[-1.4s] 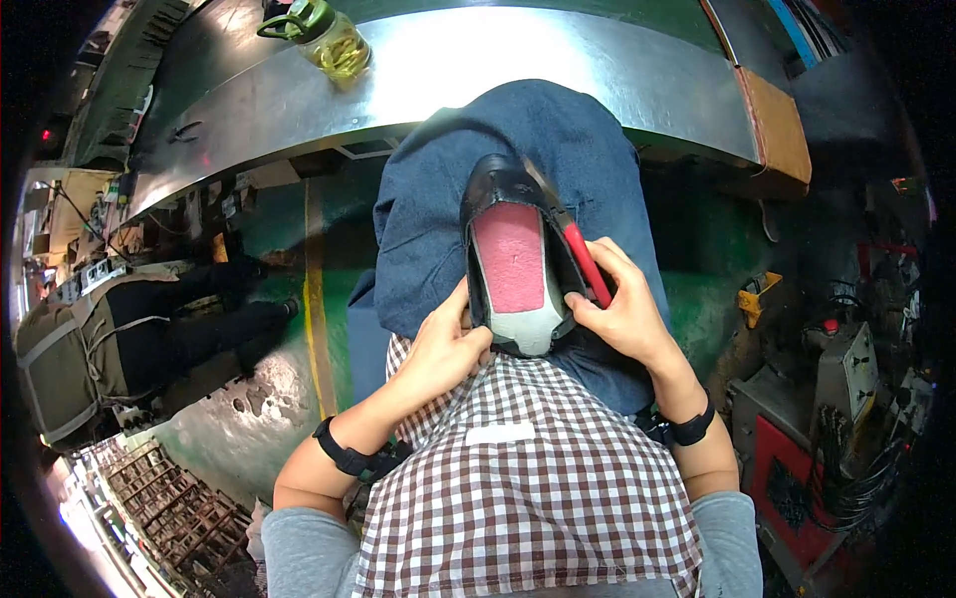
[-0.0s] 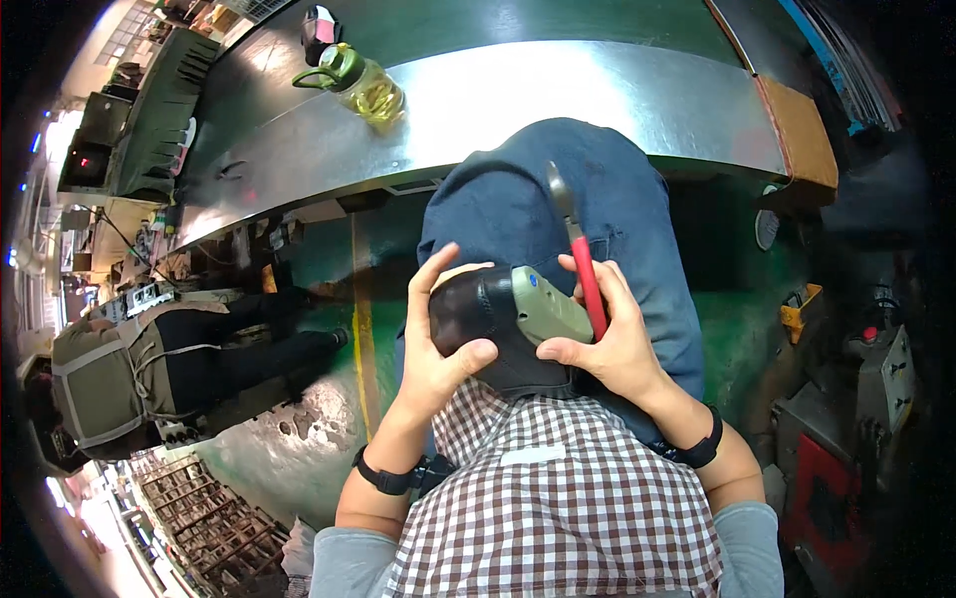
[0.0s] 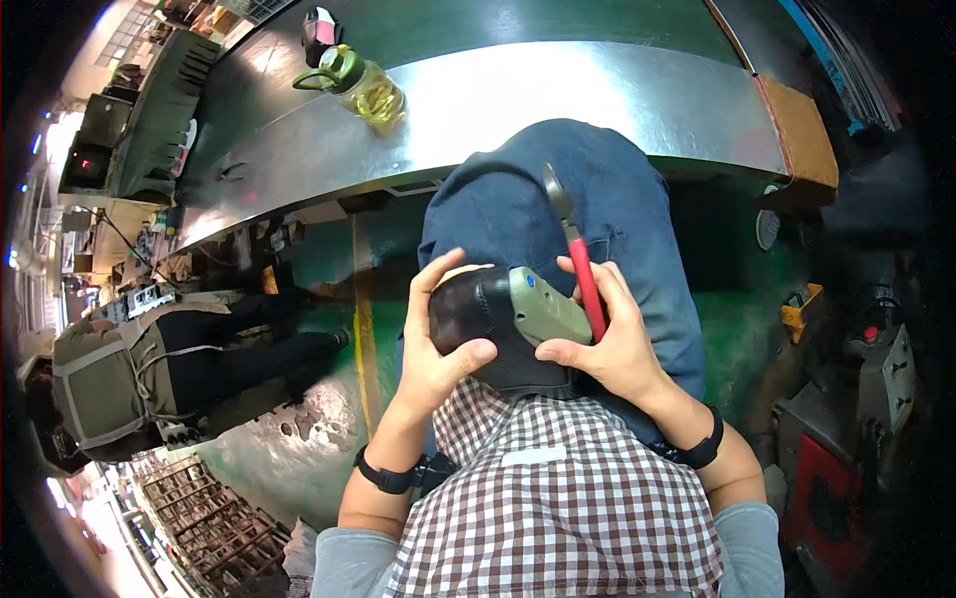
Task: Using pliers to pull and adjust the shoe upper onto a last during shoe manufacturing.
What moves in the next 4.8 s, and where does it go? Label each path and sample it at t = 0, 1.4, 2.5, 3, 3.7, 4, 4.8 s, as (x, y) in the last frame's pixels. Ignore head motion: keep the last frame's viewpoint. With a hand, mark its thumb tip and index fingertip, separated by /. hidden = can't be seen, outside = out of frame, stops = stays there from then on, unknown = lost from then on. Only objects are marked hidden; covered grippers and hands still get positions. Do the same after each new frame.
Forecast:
red-handled lasting pliers: (577, 247) (561, 248) (545, 251) (564, 238) (581, 263) hidden hidden
black shoe on green last: (508, 326) (514, 314) (509, 317) (526, 309) (537, 335) (703, 224) (815, 121)
left hand: (489, 357)/(451, 256) (465, 302)/(429, 263) (473, 319)/(434, 291) (510, 362)/(475, 193) (556, 344)/(510, 253) (517, 291)/(469, 202) (511, 265)/(504, 231)
right hand: (535, 357)/(568, 262) (537, 358)/(562, 305) (513, 358)/(555, 299) (576, 329)/(564, 268) (582, 359)/(577, 296) (771, 237)/(706, 187) (842, 128)/(827, 123)

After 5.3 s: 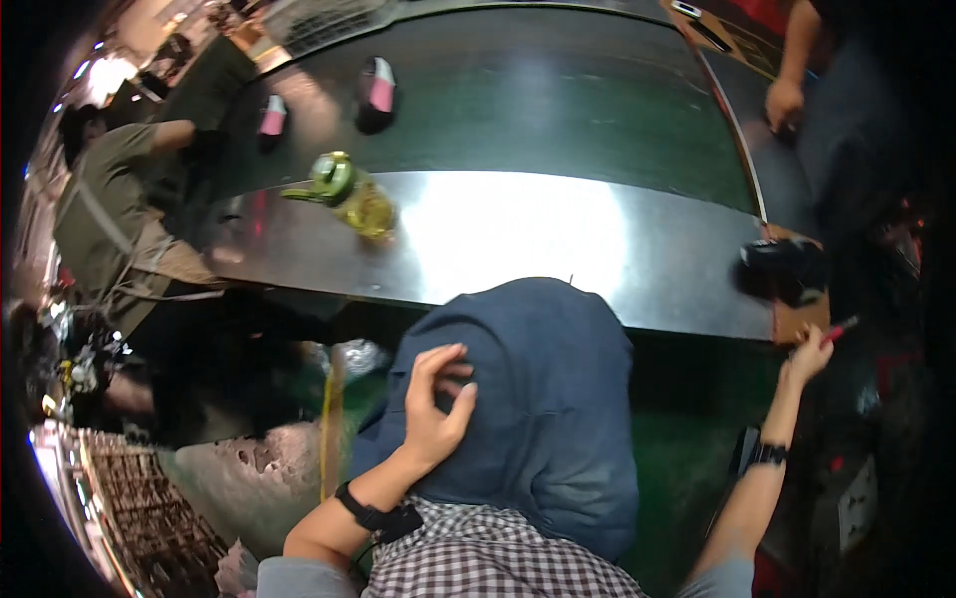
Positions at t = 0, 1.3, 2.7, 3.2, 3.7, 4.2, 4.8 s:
red-handled lasting pliers: (834, 332) (661, 354) (564, 434) (554, 426) (548, 429) (545, 415) (536, 410)
black shoe on green last: (376, 93) (376, 92) (491, 463) (490, 458) (486, 450) (481, 438) (476, 434)
left hand: (467, 385)/(456, 347) (382, 108)/(343, 121) (480, 450)/(455, 386) (452, 477)/(466, 417) (462, 486)/(459, 429) (448, 480)/(457, 418) (451, 475)/(446, 419)
right hand: (810, 322)/(813, 322) (593, 415)/(631, 359) (506, 484)/(548, 477) (537, 482)/(551, 469) (513, 485)/(540, 466) (520, 474)/(535, 447) (475, 475)/(527, 449)

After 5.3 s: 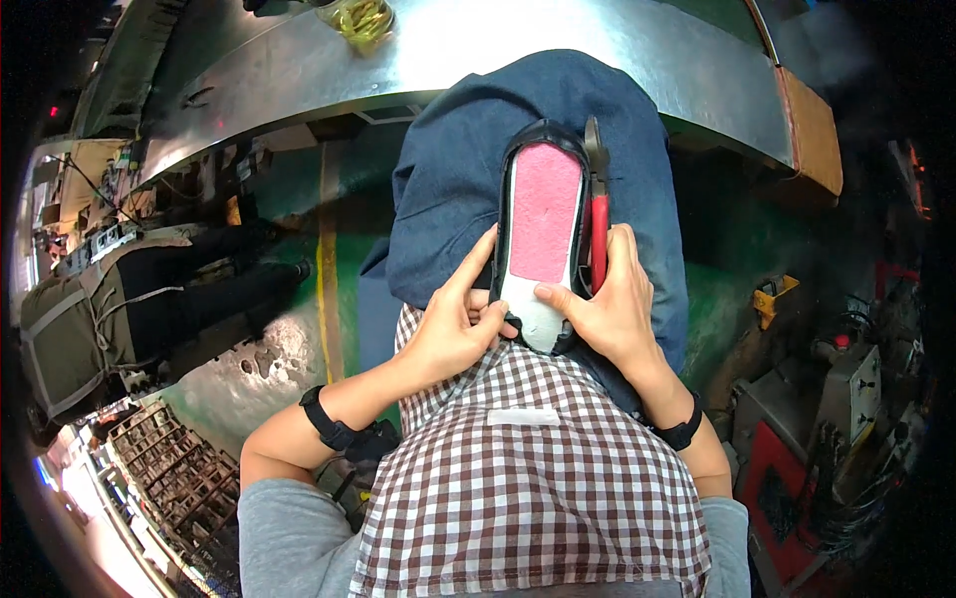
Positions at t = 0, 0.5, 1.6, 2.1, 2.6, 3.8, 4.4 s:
red-handled lasting pliers: (599, 202) (635, 234) (642, 229) (637, 262) (631, 244) (679, 290) (611, 270)
black shoe on green last: (542, 236) (581, 237) (575, 240) (554, 250) (554, 250) (573, 242) (527, 225)
left hand: (502, 306)/(483, 231) (534, 290)/(514, 287) (533, 296)/(518, 285) (550, 176)/(559, 126) (562, 141)/(568, 130) (589, 263)/(516, 125) (556, 263)/(443, 140)
right hand: (536, 291)/(594, 246) (588, 273)/(628, 211) (615, 264)/(634, 202) (643, 351)/(633, 326) (641, 322)/(614, 273) (696, 366)/(669, 336) (600, 317)/(600, 303)

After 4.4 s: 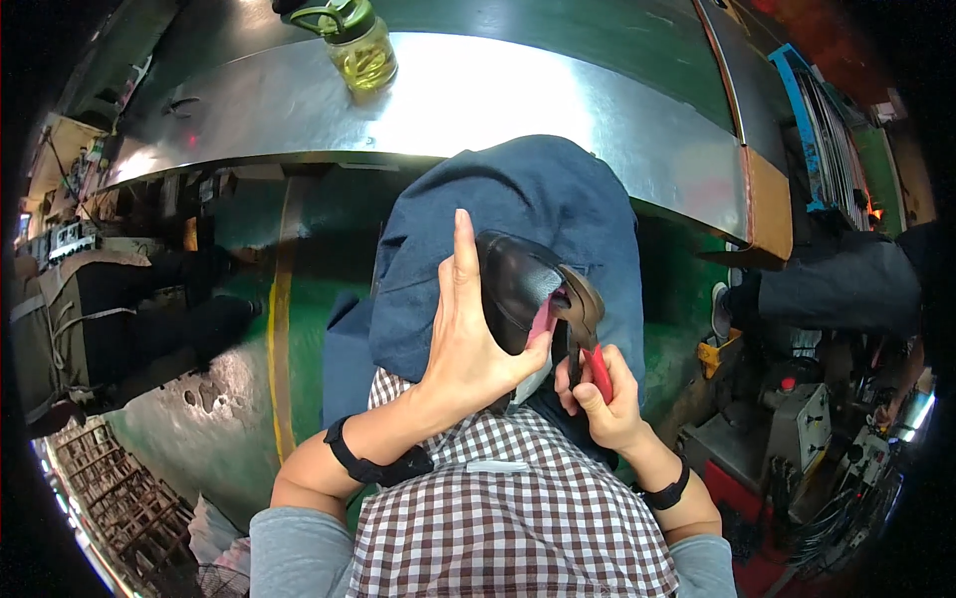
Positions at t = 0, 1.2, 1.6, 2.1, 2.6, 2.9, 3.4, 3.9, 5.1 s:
red-handled lasting pliers: (587, 344) (636, 330) (565, 237) (577, 232) (612, 290) (578, 318) (565, 277) (601, 286) (579, 309)
black shoe on green last: (520, 303) (497, 332) (508, 332) (514, 330) (512, 411) (505, 426) (508, 336) (531, 346) (513, 366)
left hand: (540, 337)/(450, 214) (504, 351)/(454, 232) (479, 338)/(459, 260) (482, 336)/(457, 253) (475, 466)/(502, 323) (440, 464)/(469, 353) (469, 363)/(461, 288) outside (503, 382)/(461, 298)
right hand: (578, 387)/(574, 372) (597, 376)/(611, 347) (515, 316)/(550, 277) (538, 289)/(560, 270) (568, 386)/(595, 331) (548, 411)/(571, 354) (551, 330)/(558, 313) (580, 337)/(592, 330) (532, 380)/(556, 328)

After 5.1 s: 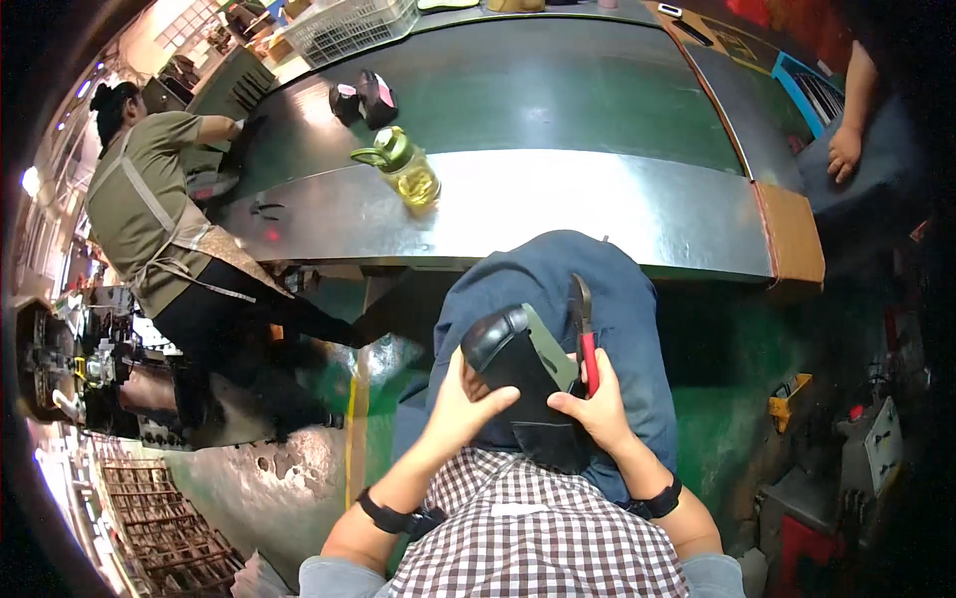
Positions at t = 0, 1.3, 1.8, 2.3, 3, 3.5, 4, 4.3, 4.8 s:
red-handled lasting pliers: (586, 335) (816, 269) (695, 313) (701, 305) (685, 286) (720, 310) (698, 304) (639, 311) (598, 319)
black shoe on green last: (526, 381) (767, 249) (788, 228) (788, 228) hidden hidden hidden hidden hidden
black shoe on green last: (376, 99) (376, 99) (376, 99) (376, 99) (424, 110) (556, 118) (559, 398) (552, 362) (535, 341)
left hand: (515, 390)/(484, 330) (525, 310)/(502, 264) (512, 151)/(473, 127) (438, 121)/(402, 132) (441, 115)/(405, 134) (513, 125)/(516, 133) (584, 325)/(574, 294) (558, 363)/(532, 299) (504, 401)/(506, 340)
right hand: (548, 399)/(571, 358) (800, 251)/(805, 257) (688, 332)/(680, 332) (696, 328)/(690, 321) (678, 317)/(670, 292) (707, 325)/(706, 326) (660, 351)/(677, 348) (584, 355)/(621, 347) (564, 375)/(583, 345)

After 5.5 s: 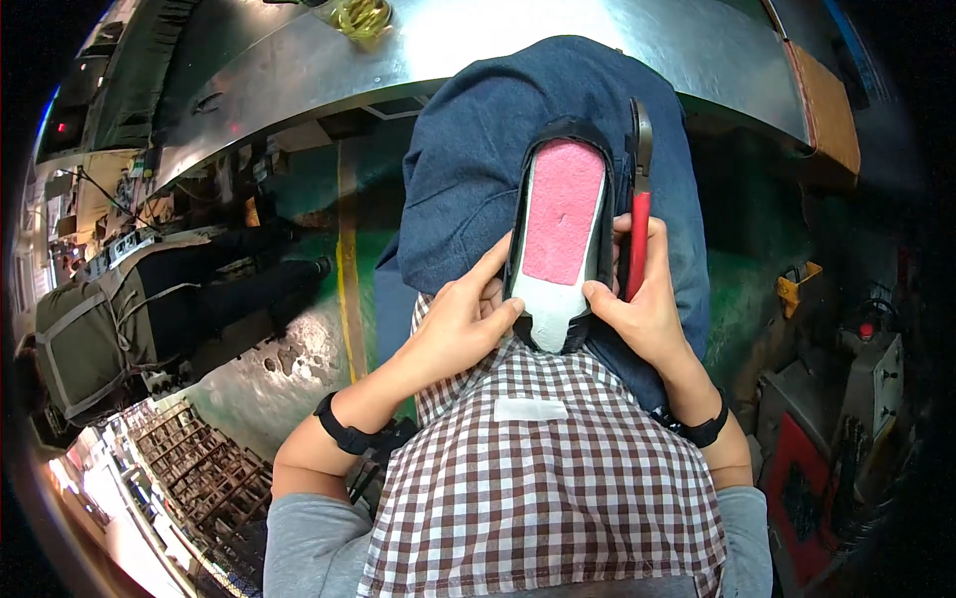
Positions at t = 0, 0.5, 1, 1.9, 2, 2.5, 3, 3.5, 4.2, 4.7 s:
red-handled lasting pliers: (641, 197) (640, 194) (636, 196) (628, 193) (627, 190) (626, 191) (681, 218) (649, 251) (657, 269) (619, 255)
black shoe on green last: (562, 236) (560, 238) (557, 238) (567, 228) (567, 228) (569, 228) (580, 228) (564, 242) (564, 247) (551, 241)
left hand: (518, 305)/(513, 237) (509, 301)/(522, 240) (493, 291)/(504, 247) outside outside outside (543, 204)/(493, 71) (584, 208)/(583, 120) (583, 227)/(569, 120) (563, 240)/(545, 114)
right hand: (587, 287)/(614, 224) (595, 284)/(618, 222) (597, 290)/(613, 224) (593, 280)/(608, 219) (594, 282)/(608, 221) (585, 282)/(603, 221) (636, 301)/(650, 244) (667, 343)/(635, 272) (692, 355)/(643, 299) (612, 322)/(615, 314)

